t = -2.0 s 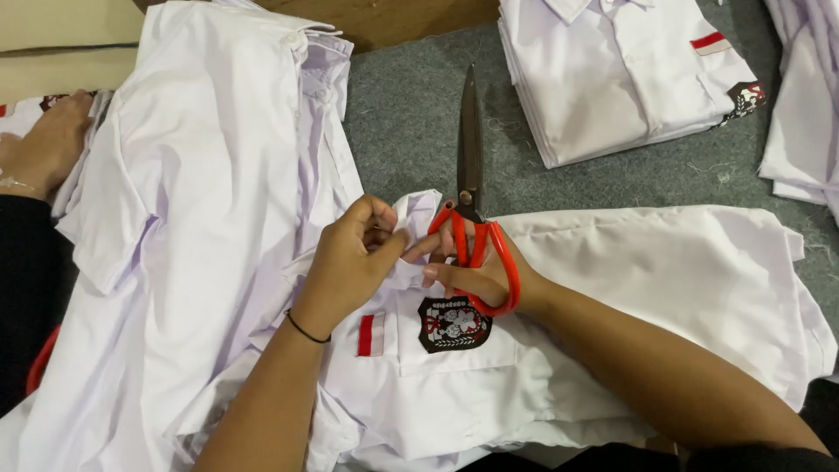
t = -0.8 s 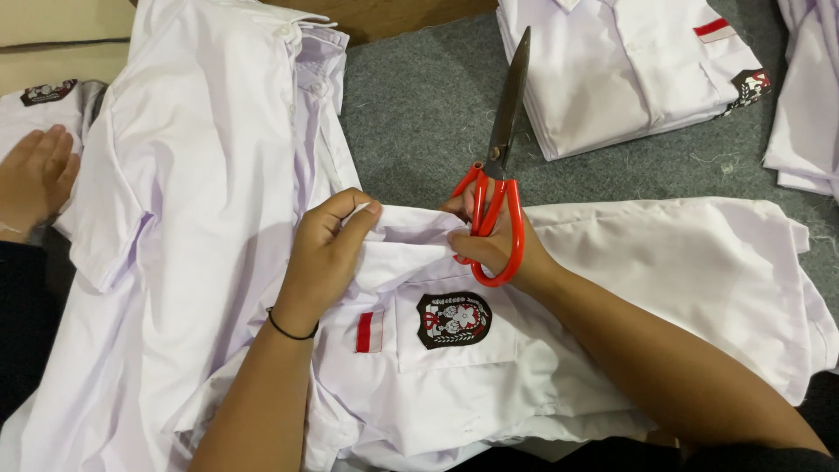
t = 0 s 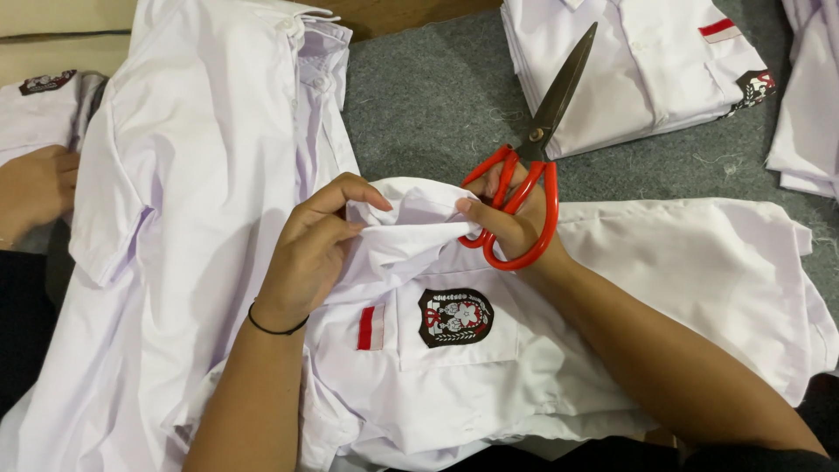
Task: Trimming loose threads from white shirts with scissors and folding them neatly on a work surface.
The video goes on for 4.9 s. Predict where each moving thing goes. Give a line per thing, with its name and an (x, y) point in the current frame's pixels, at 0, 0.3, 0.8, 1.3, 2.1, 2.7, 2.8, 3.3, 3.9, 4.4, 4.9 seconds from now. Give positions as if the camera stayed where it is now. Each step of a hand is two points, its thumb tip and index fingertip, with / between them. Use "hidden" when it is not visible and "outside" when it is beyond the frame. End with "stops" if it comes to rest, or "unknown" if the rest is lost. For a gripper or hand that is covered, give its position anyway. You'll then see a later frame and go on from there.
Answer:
red-handled scissors: (532, 152) (533, 151) (534, 151) (542, 150) (527, 133) (478, 154) (478, 150) stops
white shirt with pocket badge: (537, 330) (536, 330) (533, 330) (531, 329) (528, 336) (497, 366) (501, 370) (507, 366) (517, 360) (532, 325) (511, 300)
left hand: (358, 232)/(391, 208) (354, 238)/(400, 202) (392, 242)/(409, 223) (354, 211)/(355, 248) (307, 186)/(285, 192) (285, 186)/(247, 168) (281, 189)/(242, 168) (310, 182)/(282, 155) (272, 221)/(272, 224) (155, 47)/(143, 55) (290, 257)/(251, 204)
right hand: (459, 203)/(487, 193) (461, 204)/(494, 192) (456, 203)/(471, 218) (469, 201)/(501, 184) (484, 172)/(502, 173) (485, 180)/(502, 152) (481, 180)/(504, 150) (589, 212)/(602, 189) (822, 216)/(823, 210) outside (798, 250)/(804, 250)

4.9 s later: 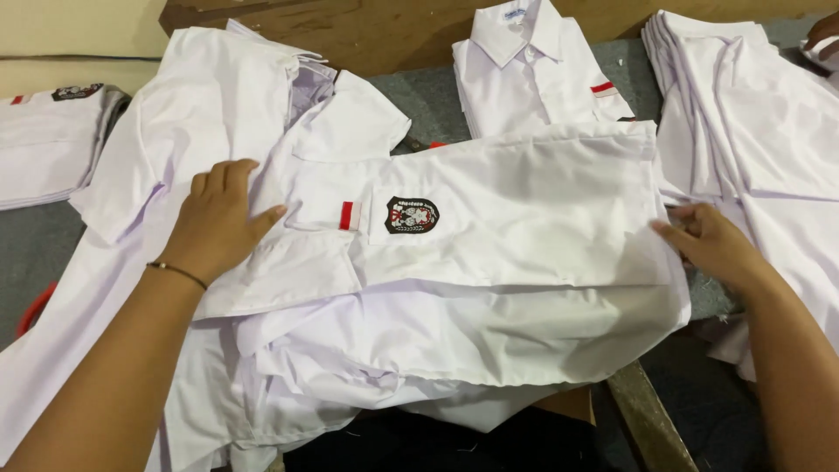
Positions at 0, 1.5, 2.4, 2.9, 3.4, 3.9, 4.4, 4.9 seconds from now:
white shirt with pocket badge: (446, 262) (443, 291) (450, 285) (458, 284) (460, 287) (459, 286) (453, 283) (451, 291)
left hand: (273, 216)/(247, 174) (250, 292)/(226, 296) (231, 175)/(225, 171) (269, 199)/(255, 174) (263, 205)/(282, 181) (270, 262)/(284, 234) (264, 299)/(275, 251) (305, 343)/(315, 297)
right hand: (655, 231)/(667, 238) (672, 282)/(722, 287) (699, 131)/(705, 134) (645, 167)/(657, 142) (664, 181)/(659, 144) (670, 226)/(689, 244) (686, 234)/(692, 236) (669, 247)/(693, 248)

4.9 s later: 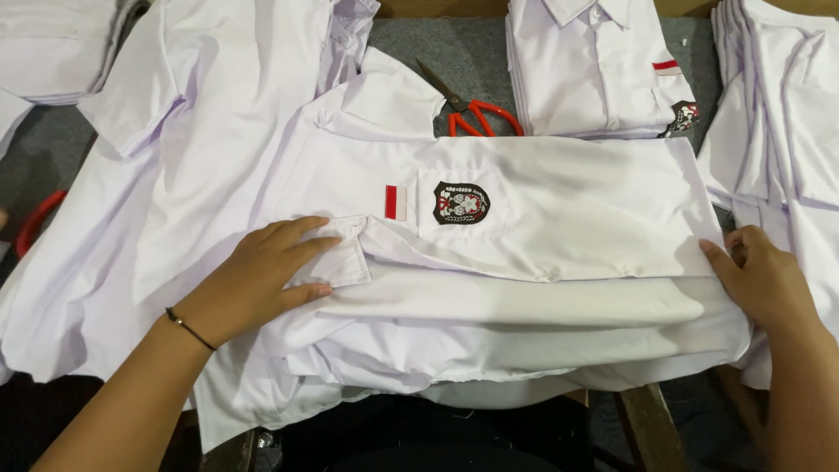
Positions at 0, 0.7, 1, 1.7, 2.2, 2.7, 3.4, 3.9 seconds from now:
left hand: (327, 291)/(341, 246) (217, 301)/(244, 302) (240, 319)/(262, 324) (300, 196)/(310, 177) (293, 181)/(292, 138) (271, 227)/(273, 175) (260, 299)/(286, 285) (174, 271)/(200, 284)
right hand: (707, 246)/(730, 251) (710, 243)/(729, 251) (710, 244)/(728, 251) (716, 245)/(726, 255) (723, 237)/(735, 247) (714, 243)/(729, 250) (696, 247)/(723, 245) (696, 249)/(723, 240)

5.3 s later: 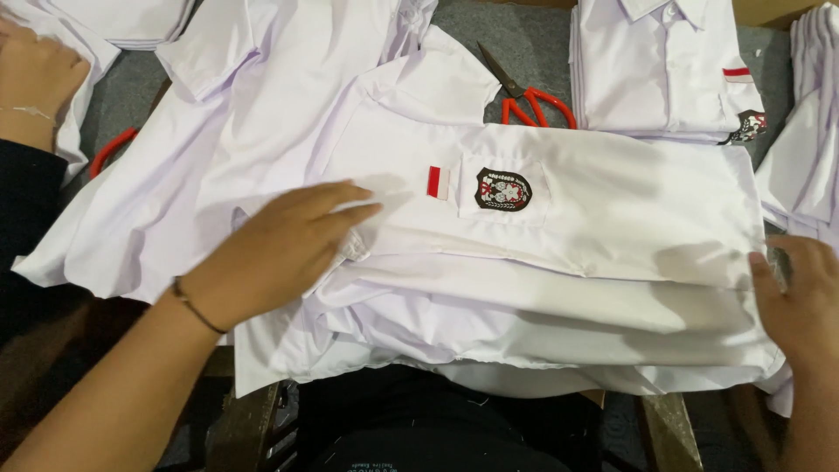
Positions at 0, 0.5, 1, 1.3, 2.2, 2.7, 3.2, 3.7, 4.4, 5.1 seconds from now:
white shirt with pocket badge: (515, 252) (517, 258) (509, 277) (509, 277) (506, 271) (523, 232) (505, 232) (512, 232) (515, 244) (516, 252)
left hand: (366, 248)/(394, 211) (336, 258)/(352, 220) (218, 357)/(291, 360) (246, 370)/(291, 373) (221, 261)/(229, 251) (258, 198)/(238, 181) (320, 346)/(315, 330) (343, 308)/(342, 307) (324, 424)/(311, 366) (338, 276)/(331, 249)
right hand: (739, 261)/(747, 234) (713, 288)/(713, 247) (714, 322)/(704, 301) (581, 397)/(575, 370) (679, 400)/(680, 406) (831, 276)/outside (730, 255)/(744, 254) (734, 260)/(742, 268) (746, 262)/(757, 284) (809, 320)/(824, 342)

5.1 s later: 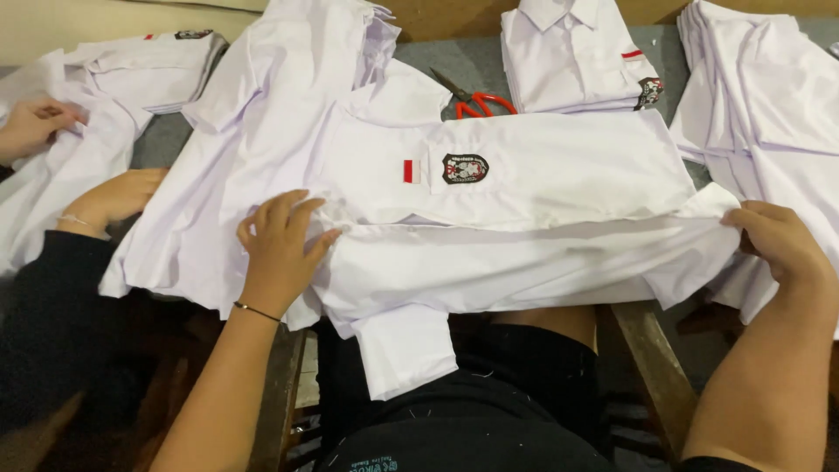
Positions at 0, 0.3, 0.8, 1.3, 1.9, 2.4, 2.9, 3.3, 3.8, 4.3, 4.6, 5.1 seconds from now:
left hand: (336, 234)/(329, 214) (332, 230)/(335, 219) (321, 232)/(327, 224) (354, 243)/(380, 222) (433, 221)/(427, 235) (420, 223)/(426, 212) (523, 219)/(525, 204) (522, 218)/(520, 201) (518, 219)/(522, 199) (519, 215)/(525, 198) stops
right hand: (730, 223)/(746, 237) (712, 220)/(720, 231) (708, 225)/(719, 234) (720, 211)/(723, 213) (675, 202)/(671, 187) (683, 204)/(679, 193) (542, 219)/(541, 207) (539, 213)/(540, 213) (679, 163)/(673, 188) (673, 182)/(673, 182) (650, 179)/(648, 181) (689, 184)/(684, 174)

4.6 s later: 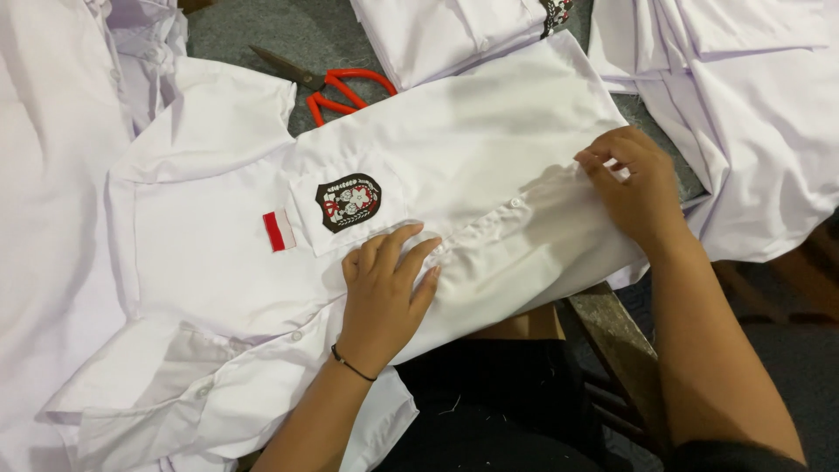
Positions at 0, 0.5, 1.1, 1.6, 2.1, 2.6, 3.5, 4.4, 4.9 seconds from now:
white shirt with pocket badge: (387, 261) (384, 260) (382, 265) (384, 268) (368, 276) (378, 269) (371, 280) (364, 283) (358, 291)
left hand: (433, 268)/(435, 244) (433, 268)/(438, 243) (417, 290)/(417, 259) (271, 371)/(271, 334) (233, 452)/(164, 365) (243, 449)/(256, 427) (207, 412)/(251, 378) (219, 356)/(226, 353) (200, 363)/(211, 347)
right hand: (578, 158)/(576, 160) (626, 152)/(616, 135) (657, 167)/(646, 148) (654, 171)/(643, 150) (402, 280)/(385, 273) (251, 362)/(228, 346) (198, 341)/(209, 343) (213, 352)/(224, 346) (220, 351)/(229, 351)

